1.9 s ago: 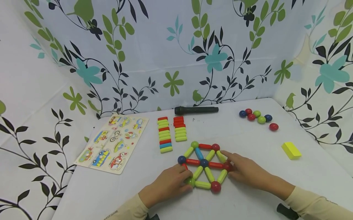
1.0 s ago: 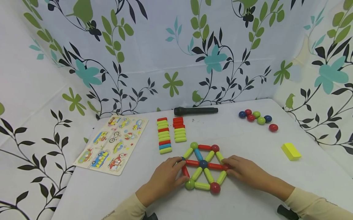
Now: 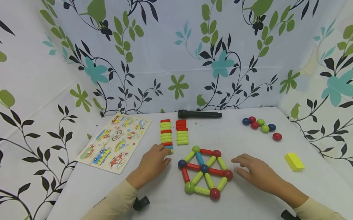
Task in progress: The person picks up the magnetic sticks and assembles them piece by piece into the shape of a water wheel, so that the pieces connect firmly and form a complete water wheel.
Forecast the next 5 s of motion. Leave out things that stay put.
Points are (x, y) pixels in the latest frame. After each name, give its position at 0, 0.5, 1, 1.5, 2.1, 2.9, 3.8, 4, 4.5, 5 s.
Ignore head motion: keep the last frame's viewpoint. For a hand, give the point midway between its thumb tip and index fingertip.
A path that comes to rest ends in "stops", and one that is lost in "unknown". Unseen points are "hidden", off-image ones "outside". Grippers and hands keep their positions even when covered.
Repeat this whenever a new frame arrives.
lime green magnetic stick: (183, 143) (183, 143) (186, 143) (185, 145) (205, 161) (206, 163) (202, 166) stops
red magnetic ball: (277, 137) (277, 137) (277, 137) (277, 137) (277, 137) (277, 137) (276, 137) (255, 132) (205, 156) (204, 155)
left hand: (169, 158) (178, 145) (180, 144) (180, 146) (201, 163) (201, 165) (188, 189) stops
right hand: (229, 167) (230, 165) (231, 166) (230, 167) (232, 166) (237, 159) (269, 137) (247, 134) (201, 156) (201, 153)

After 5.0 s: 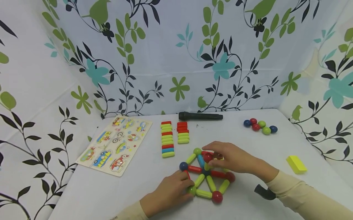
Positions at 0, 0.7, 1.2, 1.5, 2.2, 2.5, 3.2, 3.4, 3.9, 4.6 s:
lime green magnetic stick: (184, 141) (181, 142) (184, 144) (194, 139) (198, 146) (206, 150) (206, 150) (206, 150) (206, 150) hidden
lime green magnetic stick: (184, 137) (184, 137) (184, 137) (184, 137) (184, 137) (184, 137) (182, 142) (182, 142) (187, 137) (210, 156)
left hand: (191, 191) (190, 192) (191, 191) (191, 191) (190, 191) (187, 191) (183, 190) stops
right hand: (202, 156) (178, 143) (182, 145) (191, 139) (196, 143) (189, 137) (183, 143) (180, 143) (187, 138) (206, 156)

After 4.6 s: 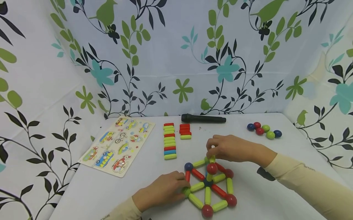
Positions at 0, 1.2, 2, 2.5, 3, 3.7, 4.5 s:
dark blue magnetic ball: (250, 127) (247, 128) (210, 145) stops
lime green magnetic stick: (186, 137) (186, 137) (186, 137) (186, 137) (186, 137) (192, 138) (232, 167)
right hand: (209, 159) (240, 127) (206, 145) (204, 139) (185, 136) (190, 138) (226, 167)

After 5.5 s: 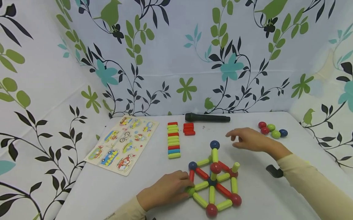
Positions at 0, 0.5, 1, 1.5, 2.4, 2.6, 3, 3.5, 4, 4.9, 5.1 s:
red magnetic stick: (190, 133) (190, 133) (190, 138) (227, 135) (228, 165) stops
red magnetic ball: (265, 131) (265, 131) (265, 131) (265, 131) (265, 131) (265, 131) (264, 132) (246, 157) (241, 162) stops
right hand: (224, 142) (188, 132) (189, 139) (222, 138) (246, 135) unknown

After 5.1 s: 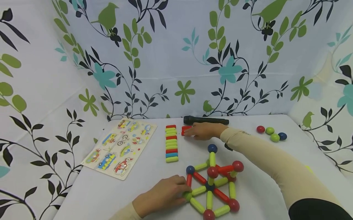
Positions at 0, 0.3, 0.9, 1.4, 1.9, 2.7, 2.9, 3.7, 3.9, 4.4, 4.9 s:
red magnetic stick: (185, 134) (193, 136) (216, 133) (228, 156) stops
red magnetic stick: (185, 130) (185, 130) (185, 130) (185, 130) (185, 130) (185, 130) (185, 130) (193, 133) (198, 137) (242, 142) (237, 202)
right hand: (187, 138) (189, 138) (208, 133) (216, 150) (214, 151) (212, 138) (204, 133) (191, 136) (196, 138) (235, 144) (232, 202)

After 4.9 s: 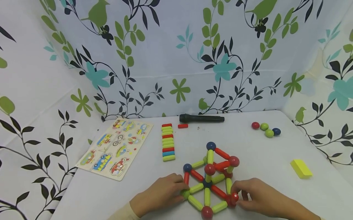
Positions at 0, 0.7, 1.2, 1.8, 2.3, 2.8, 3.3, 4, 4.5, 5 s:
red magnetic stick: (183, 126) (183, 126) (183, 126) (183, 126) (181, 126) (185, 128) (190, 129) (221, 175) (223, 178) (223, 178)
right hand: (229, 198) (231, 193) (215, 128) (182, 122) (179, 130) (186, 135) (188, 132) (219, 181) (246, 129) (250, 127)

